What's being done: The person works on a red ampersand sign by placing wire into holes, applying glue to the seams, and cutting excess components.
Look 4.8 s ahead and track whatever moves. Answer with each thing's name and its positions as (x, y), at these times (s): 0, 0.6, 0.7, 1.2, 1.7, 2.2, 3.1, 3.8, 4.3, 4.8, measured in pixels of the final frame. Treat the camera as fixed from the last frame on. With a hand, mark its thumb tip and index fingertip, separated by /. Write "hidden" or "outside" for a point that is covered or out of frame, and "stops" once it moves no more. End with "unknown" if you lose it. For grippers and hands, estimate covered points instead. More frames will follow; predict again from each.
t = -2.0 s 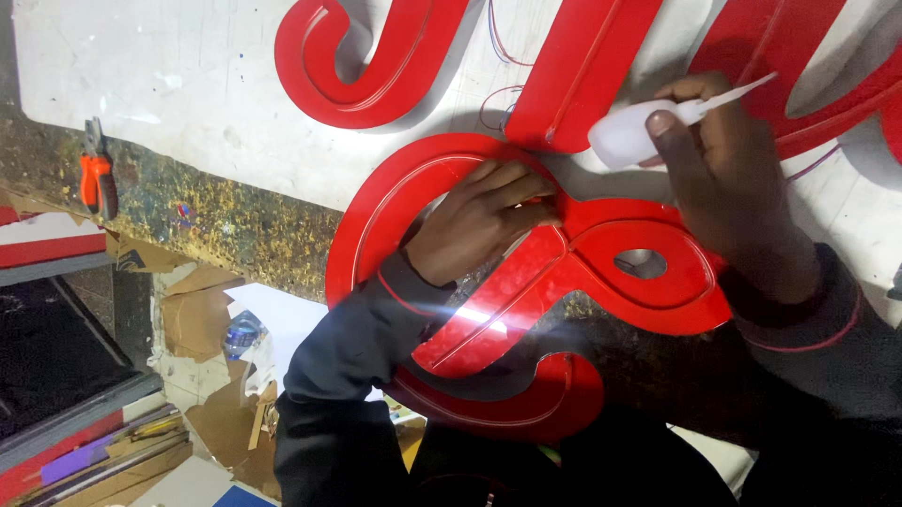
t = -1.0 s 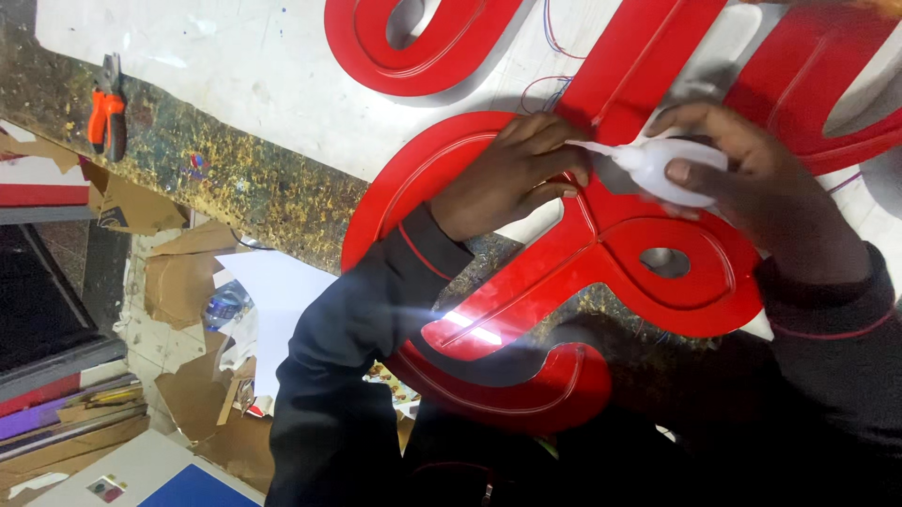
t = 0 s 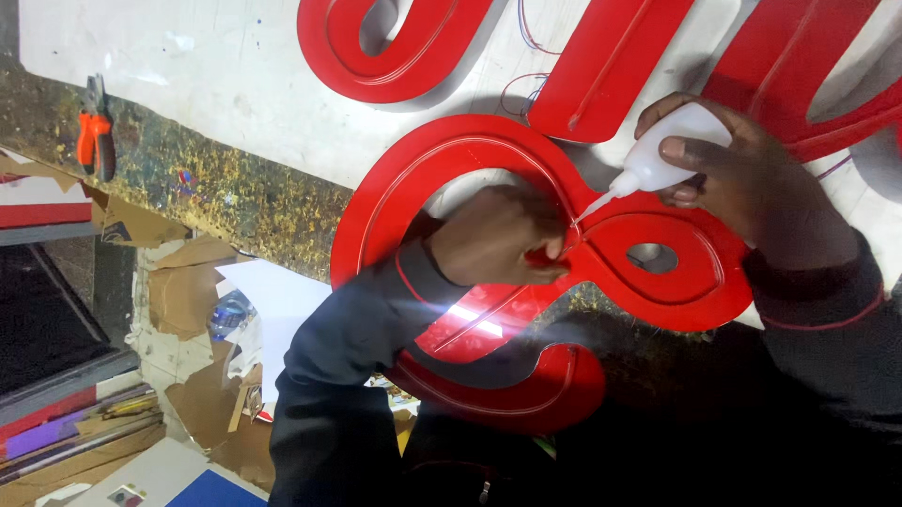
translucent glue bottle with long nozzle: (672, 149) (673, 146) (676, 145) (670, 155) (677, 144) (619, 149) (553, 209) (545, 216) (542, 217) (682, 139)
left hand: (564, 274)/(543, 259) (563, 215)/(569, 199) (565, 215)/(563, 205) (577, 217)/(575, 199) (563, 198)/(563, 189) (567, 205)/(563, 188) (564, 181)/(563, 176) (563, 182)/(553, 177) (561, 186)/(543, 178) (563, 208)/(557, 193)
right hand: (665, 156)/(643, 135) (665, 154)/(643, 138) (665, 150)/(645, 138) (650, 163)/(636, 141) (671, 171)/(665, 143) (592, 150)/(608, 151) (533, 225)/(542, 199) (535, 233)/(535, 191) (534, 233)/(532, 193) (645, 135)/(651, 137)

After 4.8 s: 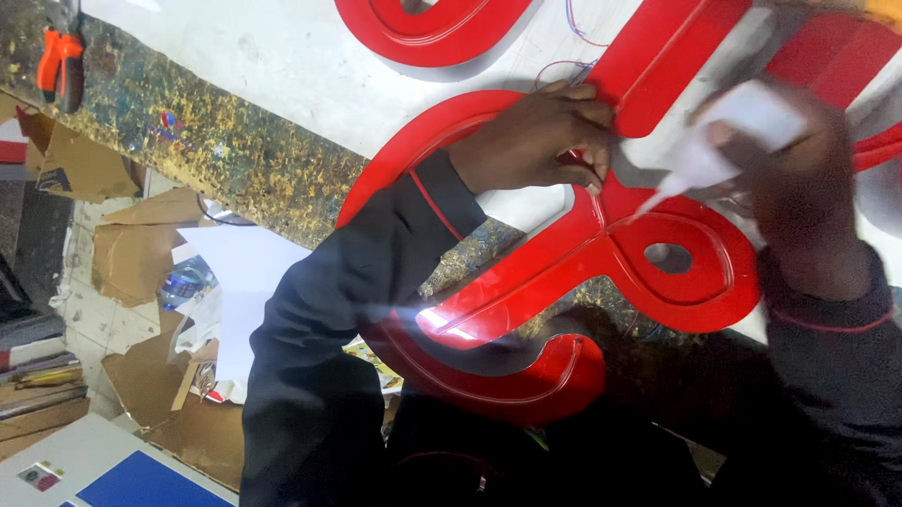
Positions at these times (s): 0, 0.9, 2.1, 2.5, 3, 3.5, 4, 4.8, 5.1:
translucent glue bottle with long nozzle: (730, 138) (691, 141) (681, 138) stops
small white spray bottle with thin spout: hidden hidden (750, 227) (809, 225) (610, 277) (600, 273) (605, 278) (758, 221) (778, 213)
left hand: (604, 194)/(596, 178) (606, 193)/(604, 182) (603, 198)/(601, 191) (597, 199)/(606, 195) (594, 194)/(595, 200) (588, 202)/(584, 203) (591, 198)/(587, 201) (597, 205)/(592, 204) (601, 191)/(603, 193)
right hand: (703, 127)/(702, 132) (675, 149)/(689, 125) (756, 244)/(760, 226) (769, 206)/(758, 208) (563, 295)/(599, 258) (567, 273)/(607, 279) (574, 275)/(610, 283) (737, 242)/(728, 212) (752, 234)/(728, 190)

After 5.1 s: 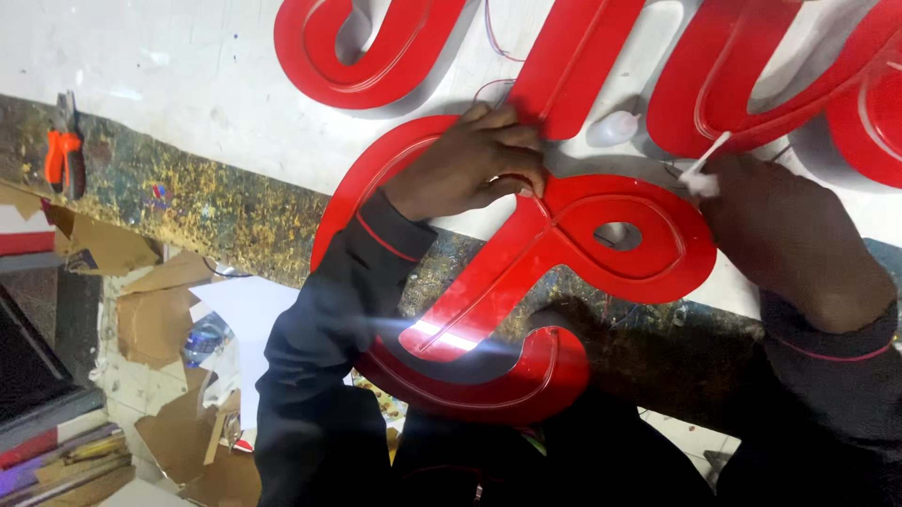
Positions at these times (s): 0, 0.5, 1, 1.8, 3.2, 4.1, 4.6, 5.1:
small white spray bottle with thin spout: (703, 184) (721, 196) (737, 208) stops
left hand: (535, 191)/(539, 192) (538, 199)/(542, 191) (570, 219)/(560, 206) (565, 223)/(554, 213) (516, 291)/(493, 278) (480, 214)/(488, 218) (510, 150)/(509, 140) (518, 174)/(536, 160)
right hand: (688, 208)/(659, 171) (667, 207)/(676, 220) (590, 211)/(582, 209) (620, 209)/(610, 204) (595, 276)/(605, 262) (598, 262)/(609, 267) (599, 263)/(606, 260) (598, 262)/(608, 257)

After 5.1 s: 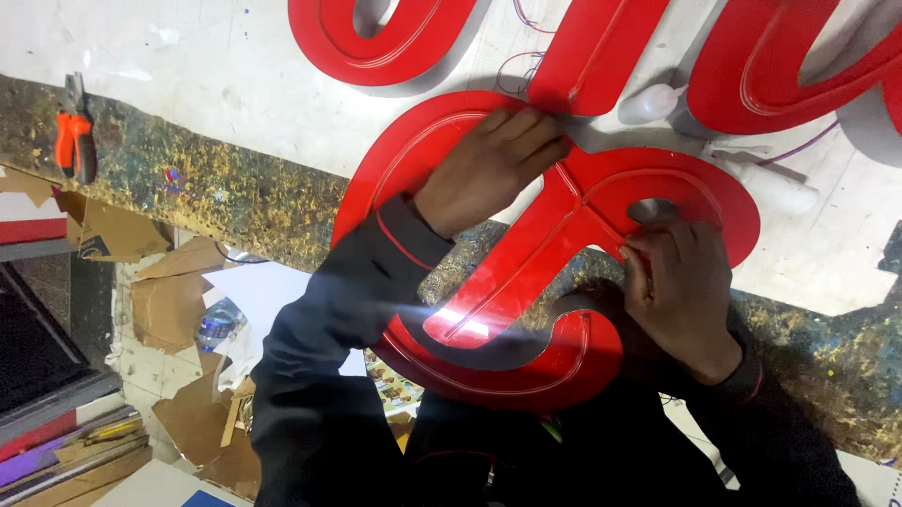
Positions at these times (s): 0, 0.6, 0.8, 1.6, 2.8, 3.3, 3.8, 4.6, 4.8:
left hand: (544, 156)/(564, 141) (556, 253)/(562, 229) (561, 331)/(555, 319) (579, 360)/(569, 348) (575, 353)/(572, 347) (573, 360)/(548, 316) (560, 336)/(562, 317) (587, 304)/(580, 307) (583, 308)/(581, 315)
right hand: (625, 248)/(637, 242) (585, 353)/(576, 339) (590, 353)/(575, 337) (596, 333)/(579, 320) (592, 318)/(576, 312) (595, 321)/(582, 296) (604, 313)/(594, 299) (638, 119)/(667, 86) (660, 105)/(688, 72)

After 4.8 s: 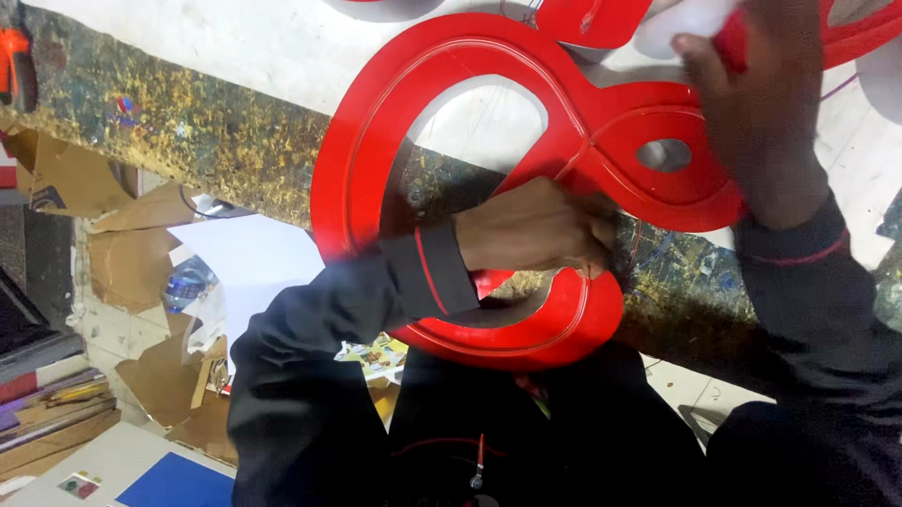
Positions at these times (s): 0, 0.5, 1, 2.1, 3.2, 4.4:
translucent glue bottle with long nozzle: (682, 25) (721, 230) (680, 288) (691, 280) (590, 262) (575, 274)
left hand: (587, 262)/(585, 270) (597, 261)/(583, 261) (592, 277)/(571, 280) (571, 250)/(580, 268) (594, 236)/(575, 227) (585, 236)/(569, 232)
right hand: (689, 36)/outside (723, 236)/(742, 193) (679, 304)/(676, 258) (666, 294)/(664, 265) (571, 286)/(575, 246) (565, 296)/(551, 244)

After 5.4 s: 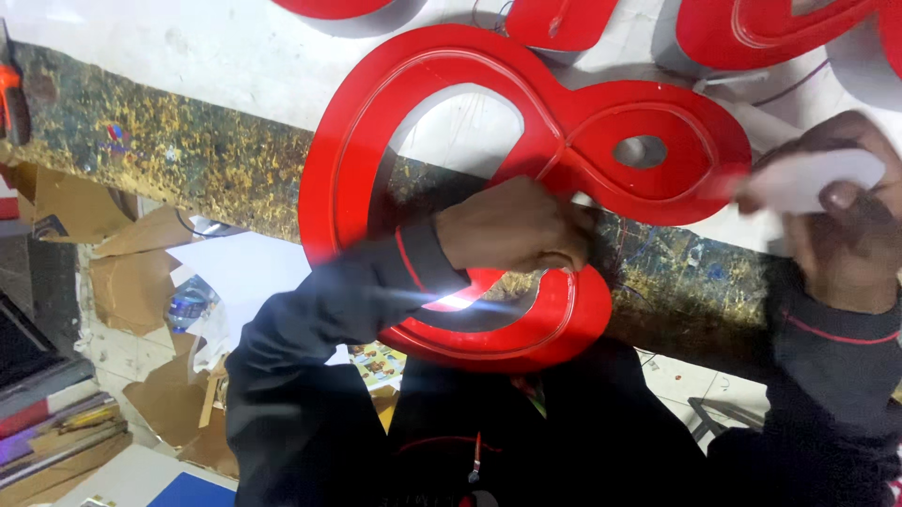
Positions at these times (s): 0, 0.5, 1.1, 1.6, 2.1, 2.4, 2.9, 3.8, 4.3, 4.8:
translucent glue bottle with long nozzle: (810, 180) (841, 108) (823, 110) (805, 112) stops
small white spray bottle with thin spout: (764, 127) (764, 127) (754, 129) (763, 136) (702, 273) (618, 307) (602, 295) (605, 302) (638, 277) (720, 205)
left hand: (574, 262)/(567, 267) (549, 252)/(578, 262) (578, 268)/(576, 264) (572, 264)/(562, 267) (564, 259)/(561, 269) (566, 258)/(561, 268) (567, 262)/(563, 269) (567, 260)/(565, 268) (561, 265)/(564, 268) (521, 260)/(482, 173)
right hand: (812, 192)/(802, 156) (802, 114)/(860, 98) (774, 143)/(771, 129) (741, 148)/(756, 99) (713, 303)/(668, 263) (584, 281)/(629, 310) (572, 292)/(621, 305) (572, 299)/(627, 308) (619, 282)/(620, 293) (645, 240)/(697, 175)

